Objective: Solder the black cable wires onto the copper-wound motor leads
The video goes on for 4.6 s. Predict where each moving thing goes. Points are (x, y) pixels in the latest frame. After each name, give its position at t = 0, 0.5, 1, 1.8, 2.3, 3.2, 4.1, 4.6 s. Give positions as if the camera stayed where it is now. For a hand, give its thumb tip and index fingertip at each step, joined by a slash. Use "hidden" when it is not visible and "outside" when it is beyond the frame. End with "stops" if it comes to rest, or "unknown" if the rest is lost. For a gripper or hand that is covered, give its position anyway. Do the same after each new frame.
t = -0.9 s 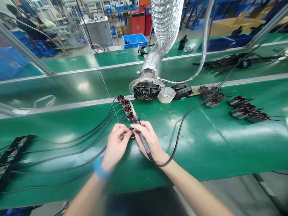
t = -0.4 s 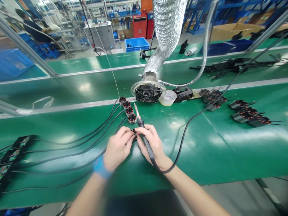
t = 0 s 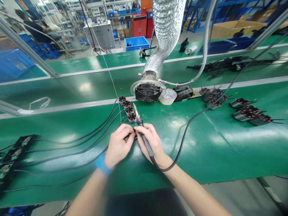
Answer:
soldering iron with gray handle: (146, 142) (176, 147) (175, 146) (174, 146) (144, 137) stops
black cable: (72, 181) (75, 179) (75, 180) (76, 179) (71, 182) (66, 195) (99, 172) (115, 161)
left hand: (133, 133)/(136, 136) (134, 132)/(135, 135) (135, 131)/(134, 135) (135, 131)/(135, 135) (134, 131)/(134, 135) (132, 130)/(130, 136) (139, 134)/(132, 136) (144, 135)/(137, 140)
right hand: (141, 134)/(134, 128) (160, 135)/(153, 139) (160, 136)/(152, 140) (160, 133)/(152, 133) (134, 141)/(137, 122) (144, 136)/(136, 127) (144, 140)/(137, 132) (144, 140)/(137, 132)

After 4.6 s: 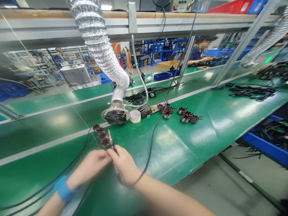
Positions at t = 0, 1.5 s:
black cable: (84, 196) outside

